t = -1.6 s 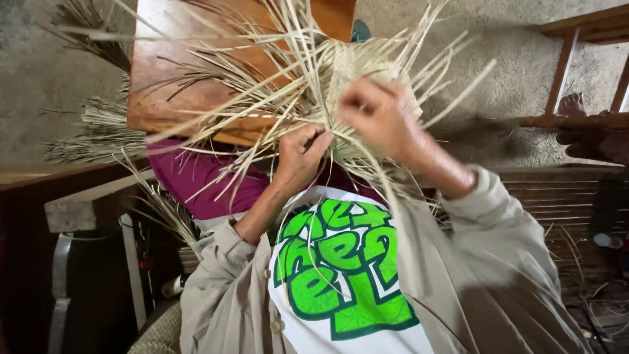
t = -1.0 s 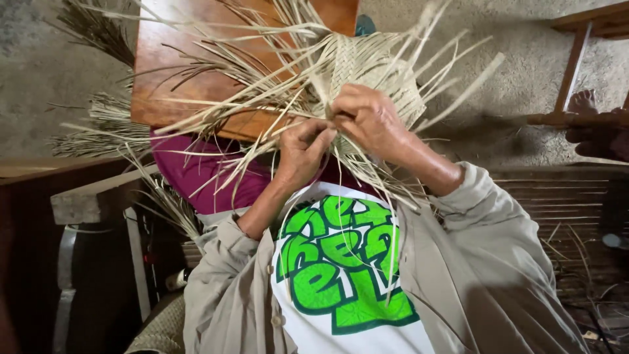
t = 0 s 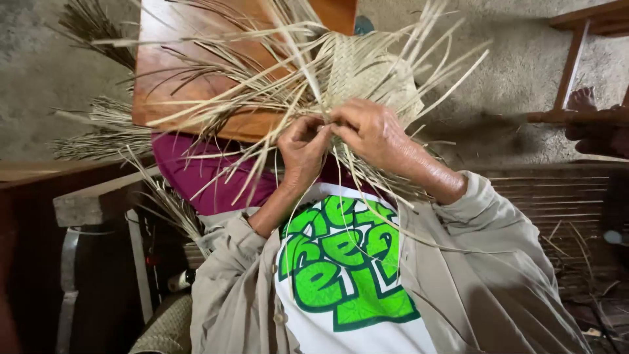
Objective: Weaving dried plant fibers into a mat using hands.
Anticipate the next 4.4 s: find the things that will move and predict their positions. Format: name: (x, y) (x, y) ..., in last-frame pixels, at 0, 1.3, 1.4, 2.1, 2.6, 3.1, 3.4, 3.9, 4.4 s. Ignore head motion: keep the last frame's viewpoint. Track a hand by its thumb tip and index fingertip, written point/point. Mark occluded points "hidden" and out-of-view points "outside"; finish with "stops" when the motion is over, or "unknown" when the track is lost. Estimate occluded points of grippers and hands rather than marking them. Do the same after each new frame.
left hand: (335, 125)/(328, 122) (325, 135)/(327, 129) (323, 134)/(327, 129) (324, 133)/(326, 123) (329, 136)/(323, 128) (331, 123)/(333, 117) stops
right hand: (334, 130)/(329, 122) (324, 142)/(344, 141) (323, 141)/(342, 140) (329, 123)/(325, 122) (314, 123)/(318, 117) (331, 117)/(350, 116) (339, 103)/(357, 113) (332, 114)/(341, 120) (322, 106)/(325, 115)

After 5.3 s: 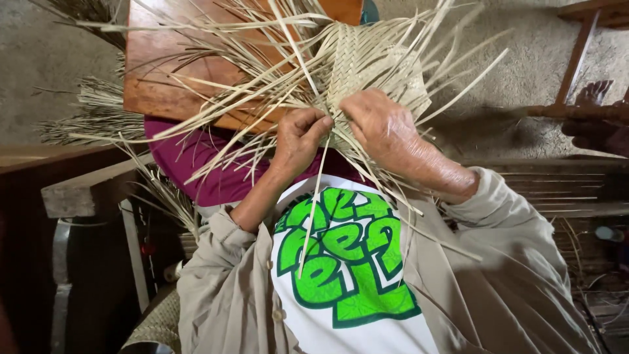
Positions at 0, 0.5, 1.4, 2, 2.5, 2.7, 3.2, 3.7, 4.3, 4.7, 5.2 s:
left hand: (332, 118)/(331, 126) (329, 115)/(331, 123) (338, 125)/(334, 129) (335, 116)/(335, 118) (337, 118)/(327, 114) (335, 117)/(324, 116) (333, 111)/(329, 110) (335, 119)/(327, 118) (328, 112)/(321, 122) (320, 114)/(322, 117) (323, 131)/(324, 126)
right hand: (350, 121)/(343, 109) (339, 136)/(328, 114) (327, 105)/(319, 108) (342, 131)/(343, 130) (341, 101)/(340, 102) (328, 100)/(335, 104) (336, 103)/(329, 109) (335, 98)/(340, 100) (336, 135)/(349, 126) (343, 130)/(348, 130) (344, 133)/(345, 130)

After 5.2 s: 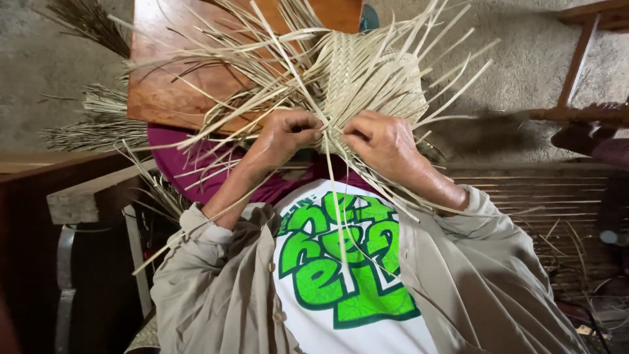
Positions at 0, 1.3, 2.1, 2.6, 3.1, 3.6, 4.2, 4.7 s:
left hand: (323, 135)/(324, 131) (332, 136)/(331, 128) (337, 130)/(338, 125) (331, 127)/(335, 129) (333, 123)/(337, 131) (331, 123)/(337, 125) (340, 126)/(341, 120) (338, 124)/(340, 119)
right hand: (343, 138)/(344, 134) (326, 122)/(322, 122) (337, 118)/(354, 120) (349, 106)/(365, 119) (349, 105)/(357, 115) (332, 120)/(338, 122) (339, 117)/(340, 114) (339, 116)/(343, 114)

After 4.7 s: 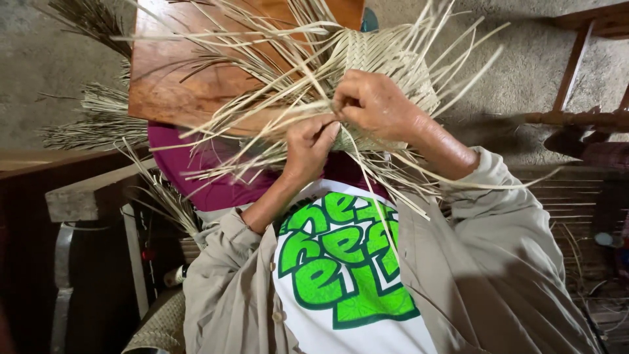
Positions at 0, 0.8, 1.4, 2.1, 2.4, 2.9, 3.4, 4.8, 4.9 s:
left hand: (339, 124)/(341, 120) (331, 116)/(333, 128) (337, 122)/(336, 128) (337, 132)/(333, 134) (338, 122)/(331, 141) (337, 126)/(338, 131) (340, 126)/(337, 108) (336, 124)/(325, 126) (338, 124)/(326, 126)
right hand: (339, 117)/(343, 115) (333, 118)/(337, 118) (347, 144)/(342, 131) (321, 102)/(331, 104) (325, 100)/(332, 99) (323, 98)/(329, 95) (348, 87)/(346, 85) (352, 98)/(344, 109) (343, 103)/(340, 115)

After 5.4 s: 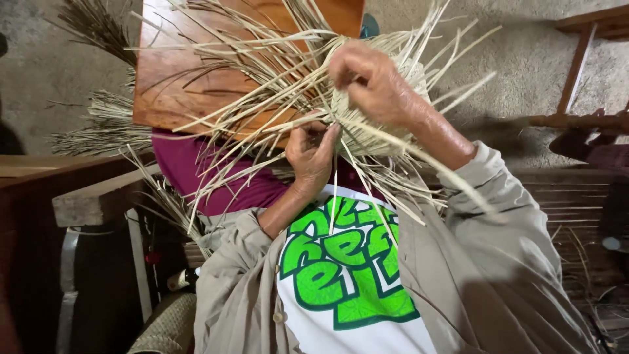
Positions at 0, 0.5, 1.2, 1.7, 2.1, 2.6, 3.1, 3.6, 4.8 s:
left hand: (334, 127)/(322, 129) (336, 126)/(321, 129) (346, 118)/(345, 121) (336, 119)/(331, 118) (332, 124)/(329, 116) (329, 113)/(329, 118) (331, 113)/(324, 119) (338, 112)/(334, 128) (328, 145)/(330, 143)
right hand: (356, 80)/(341, 85) (329, 118)/(329, 107) (326, 113)/(337, 102) (329, 114)/(334, 111) (337, 115)/(344, 110) (326, 141)/(327, 139) (280, 301)/(280, 304) (358, 133)/(366, 113) (334, 149)/(347, 153)

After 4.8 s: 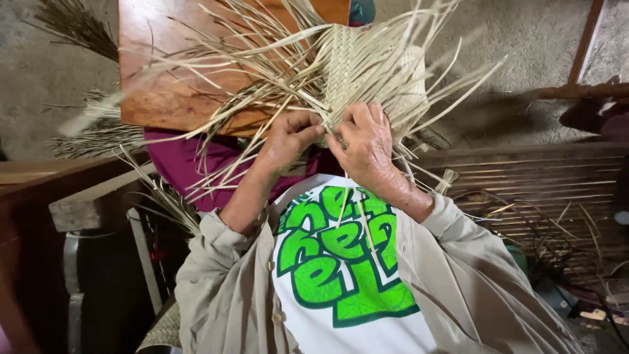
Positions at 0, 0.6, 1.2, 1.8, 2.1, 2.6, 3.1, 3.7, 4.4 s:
left hand: (323, 131)/(324, 129) (329, 128)/(334, 120) (335, 127)/(333, 115) (334, 128)/(330, 128) (338, 126)/(334, 122) (337, 128)/(332, 121) (328, 122)/(332, 120) stops
right hand: (328, 136)/(342, 138) (345, 120)/(355, 120) (320, 123)/(322, 122) (328, 114)/(333, 112) (326, 117)/(330, 119) (338, 116)/(344, 117) (345, 105)/(353, 109) (332, 116)/(338, 120) (323, 114)/(329, 109)

